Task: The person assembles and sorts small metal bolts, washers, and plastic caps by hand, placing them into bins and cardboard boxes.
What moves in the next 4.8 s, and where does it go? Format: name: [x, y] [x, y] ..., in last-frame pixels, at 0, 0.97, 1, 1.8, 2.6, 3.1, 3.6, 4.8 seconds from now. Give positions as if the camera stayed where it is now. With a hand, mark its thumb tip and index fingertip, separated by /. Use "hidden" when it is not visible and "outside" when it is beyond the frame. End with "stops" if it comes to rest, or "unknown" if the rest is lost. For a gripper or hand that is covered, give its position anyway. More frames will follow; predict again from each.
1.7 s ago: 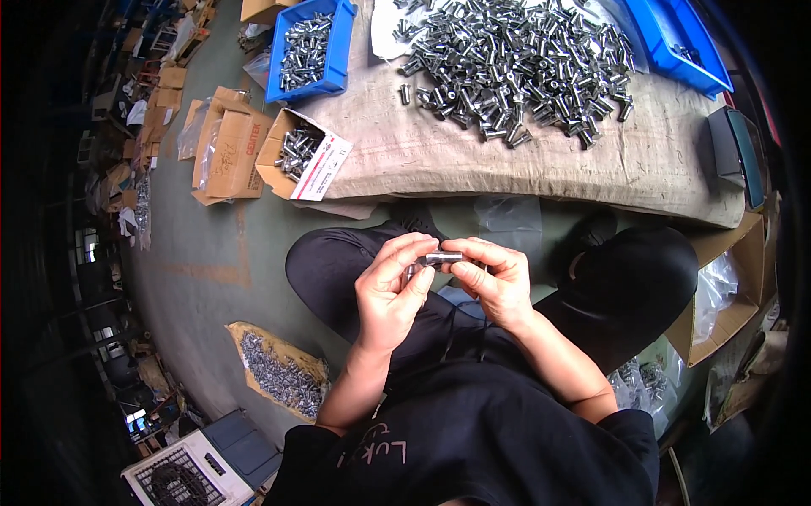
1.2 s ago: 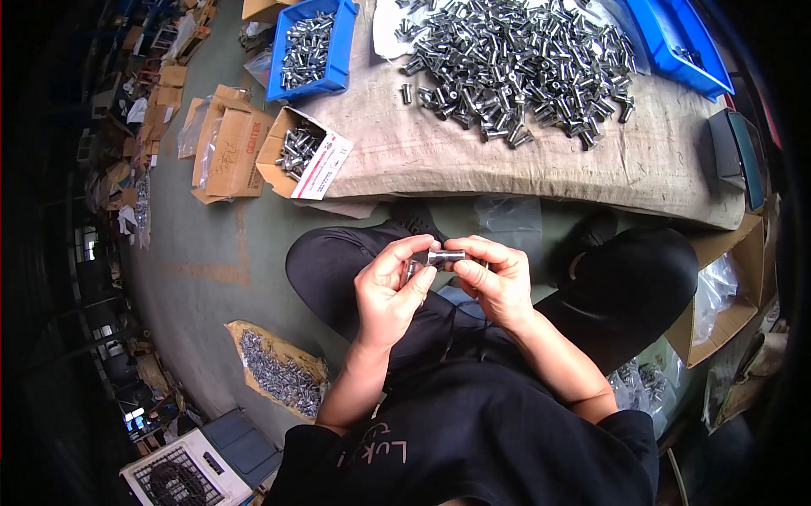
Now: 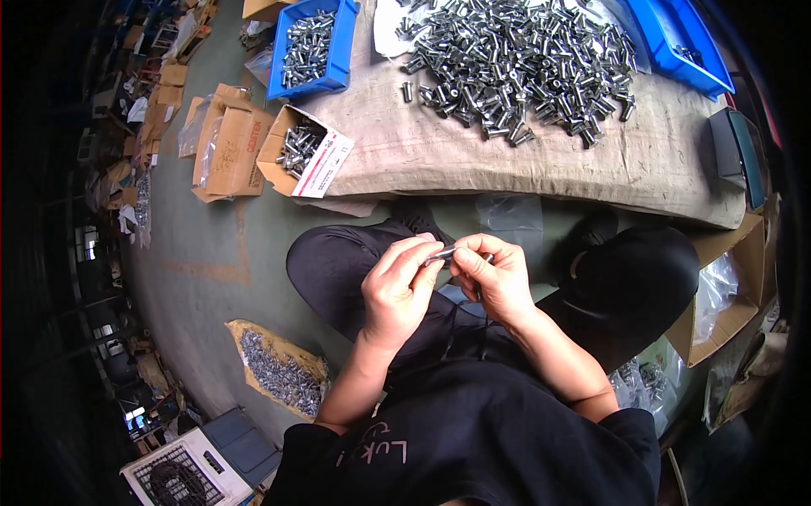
handful of steel bolts: [444, 256] [448, 255] [448, 255] [443, 280] [456, 262] [457, 263] [430, 275] [452, 263]
left hand: [432, 258]/[434, 244] [436, 267]/[432, 241] [436, 267]/[432, 241] [406, 234]/[423, 220] [432, 274]/[428, 247] [437, 270]/[434, 250] [365, 250]/[400, 204] [422, 265]/[418, 243]
right hand: [465, 247]/[456, 251] [461, 260]/[454, 242] [460, 261]/[454, 242] [430, 287]/[424, 269] [453, 269]/[450, 248] [451, 269]/[449, 250] [439, 274]/[438, 269] [450, 271]/[450, 248]

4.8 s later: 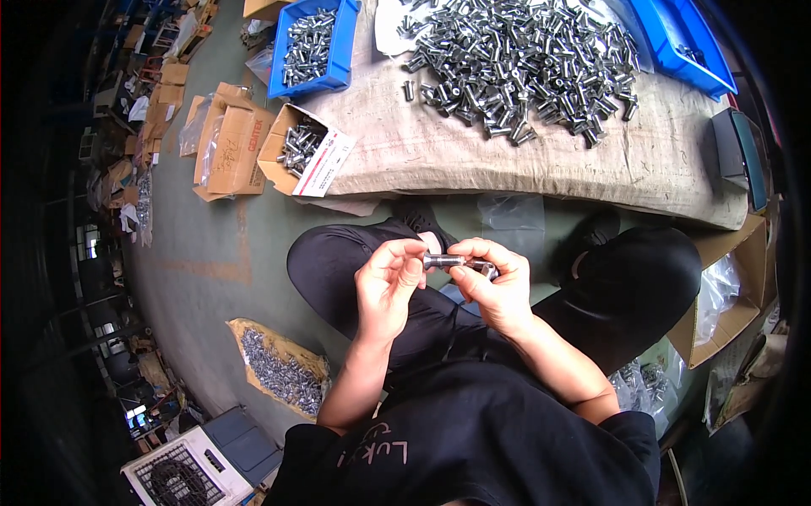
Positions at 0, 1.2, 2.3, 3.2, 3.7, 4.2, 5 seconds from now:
handful of steel bolts: [454, 263] [512, 260] hidden hidden hidden hidden hidden
handful of steel bolts: hidden hidden hidden hidden hidden [548, 68] [489, 67]
clear plastic bag: [512, 220] hidden [514, 238] stops
left hand: [424, 265]/[420, 242] [486, 223]/[486, 233] [493, 258]/[486, 266] [552, 133]/[541, 95] [587, 94]/[583, 67] [560, 65]/[560, 59] [476, 42]/[498, 46]
right hand: [452, 271]/[452, 248] [505, 237]/[496, 230] [505, 263]/[517, 245] [539, 257]/[551, 238] [541, 228]/[540, 220] [542, 220]/[541, 212] [553, 193]/[551, 188]

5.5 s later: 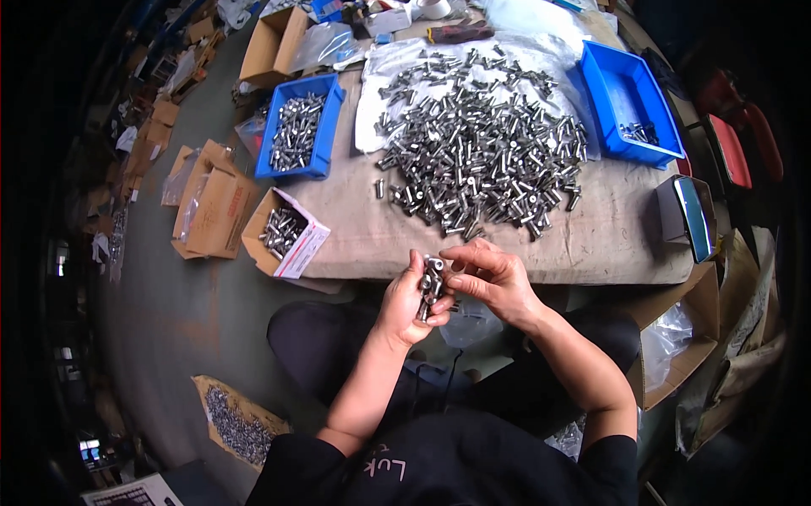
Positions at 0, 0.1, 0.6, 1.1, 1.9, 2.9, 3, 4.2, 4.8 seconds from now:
handful of steel bolts: [432, 283] [429, 303] [427, 345] [427, 347] [421, 339] [413, 328] [413, 328] [413, 328] [451, 321]
left hand: [406, 250]/[439, 266] [406, 267]/[439, 286] [406, 299]/[442, 327] [405, 301]/[436, 317] [393, 314]/[405, 314] [380, 292]/[396, 292] [379, 292]/[395, 292] [402, 308]/[409, 311] [402, 321]/[409, 313]
right hand: [451, 281]/[444, 254] [446, 295]/[435, 272] [436, 319]/[432, 310] [436, 344]/[426, 320] [415, 357]/[416, 328] [428, 334]/[427, 319] [425, 335]/[425, 321] [430, 328]/[427, 314] [431, 329]/[429, 319]

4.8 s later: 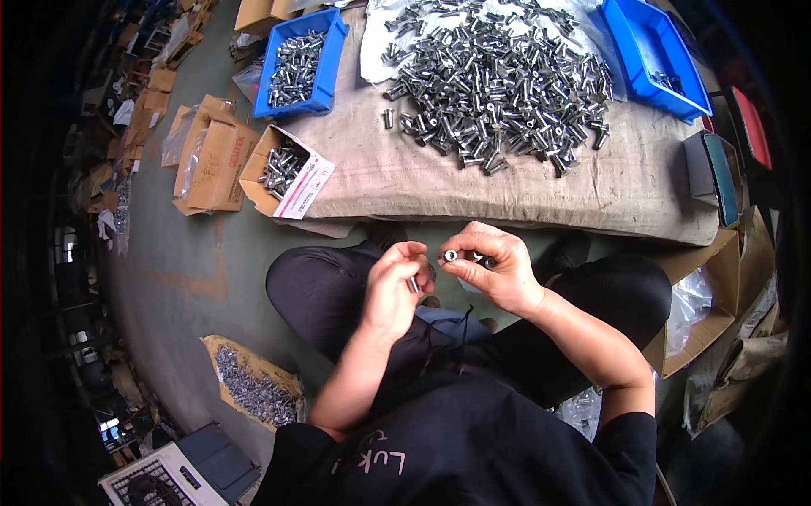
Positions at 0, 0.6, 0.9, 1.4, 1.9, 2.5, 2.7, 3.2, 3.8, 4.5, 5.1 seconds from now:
handful of steel bolts: [471, 258] [469, 257] [454, 263] [417, 272] [417, 281] [396, 270] [393, 271] [394, 270] [393, 273] [395, 271] [428, 282]
flanged steel bolt: hidden hidden hidden hidden [447, 227] [436, 251] [431, 254] [431, 252] [432, 255] [434, 253] [636, 93]
left hand: [415, 258]/[422, 250] [389, 247]/[416, 248] [409, 248]/[427, 250] [416, 230]/[462, 224] [412, 248]/[428, 250] [424, 268]/[419, 239] [424, 269]/[416, 239] [421, 264]/[416, 236] [421, 267]/[415, 238] [422, 268]/[415, 238] [411, 250]/[438, 258]
right hand: [449, 266]/[446, 254] [447, 265]/[458, 256] [435, 274]/[438, 254] [421, 279]/[424, 258] [462, 232]/[448, 220] [450, 255]/[437, 241] [452, 250]/[439, 241] [448, 261]/[442, 245] [446, 263]/[441, 248] [447, 260]/[442, 248] [648, 94]/[646, 96]

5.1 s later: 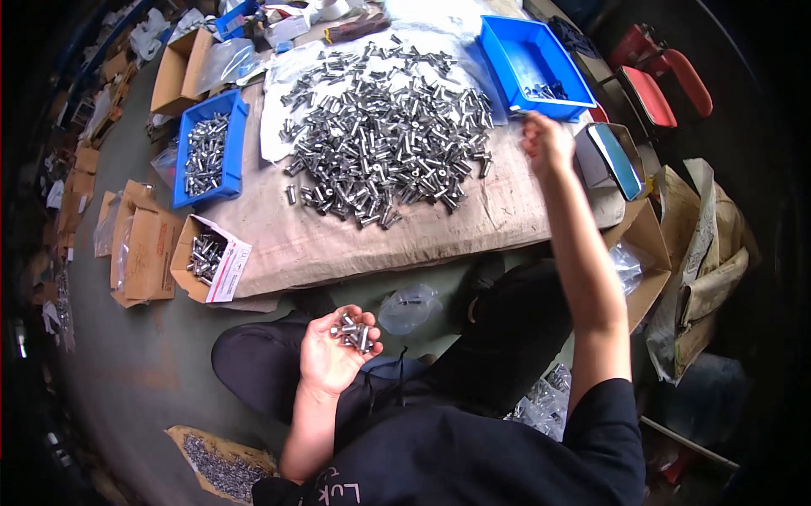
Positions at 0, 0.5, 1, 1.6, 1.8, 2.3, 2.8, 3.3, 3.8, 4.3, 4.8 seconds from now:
handful of steel bolts: [354, 334] [361, 311] [358, 316] [348, 329] [336, 319] [341, 324] [334, 318] [340, 315] [325, 331] stops
left hand: [333, 309]/[356, 311] [330, 289]/[357, 277] [336, 297]/[351, 279] [345, 306]/[347, 286] [352, 309]/[347, 286] [346, 305]/[349, 286] [356, 308]/[346, 290] [320, 293]/[328, 280] [338, 311]/[339, 292] [348, 317]/[339, 293] [346, 318]/[339, 289]
right hand: [530, 112]/[528, 114] [432, 166]/[428, 159] [370, 299]/[367, 282] [377, 308]/[369, 289] [378, 302]/[369, 283] [380, 298]/[369, 282] [384, 288]/[371, 277] [356, 325]/[364, 308] [369, 310]/[367, 298] [370, 307]/[365, 290] [371, 307]/[367, 290]

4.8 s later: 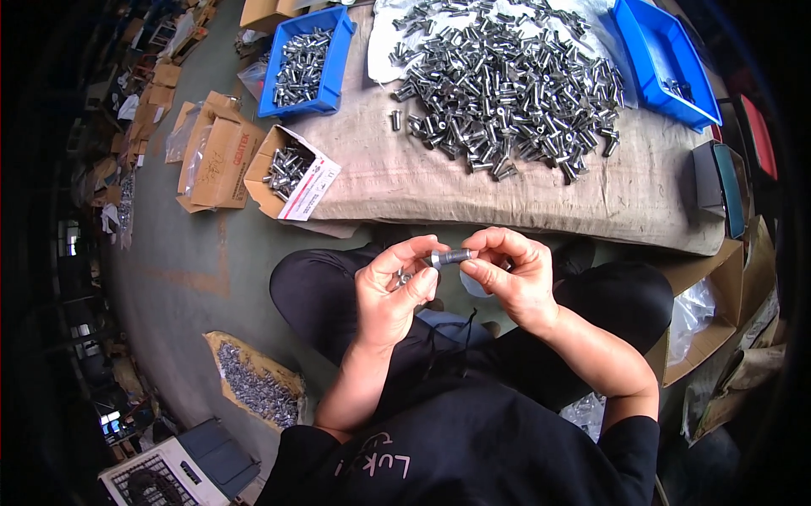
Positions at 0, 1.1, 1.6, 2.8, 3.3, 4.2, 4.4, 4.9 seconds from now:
handful of steel bolts: [404, 278] [425, 289] [428, 286] [419, 269] [422, 275] [408, 269] stops
flanged steel bolt: [450, 257] [435, 255] [439, 252] [465, 249] [473, 250] hidden hidden hidden
flanged steel bolt: hidden hidden hidden [447, 276] [457, 284] [447, 261] stops
left hand: [435, 272]/[433, 238] [421, 264]/[433, 239] [425, 261]/[433, 242] [429, 262]/[434, 246] [438, 272]/[443, 258] [430, 270]/[426, 246] stops
right hand: [466, 267]/[466, 247] [464, 268]/[472, 229] [463, 268]/[458, 238] [480, 232]/[472, 241] [486, 225]/[471, 252] [464, 267]/[455, 255] stops

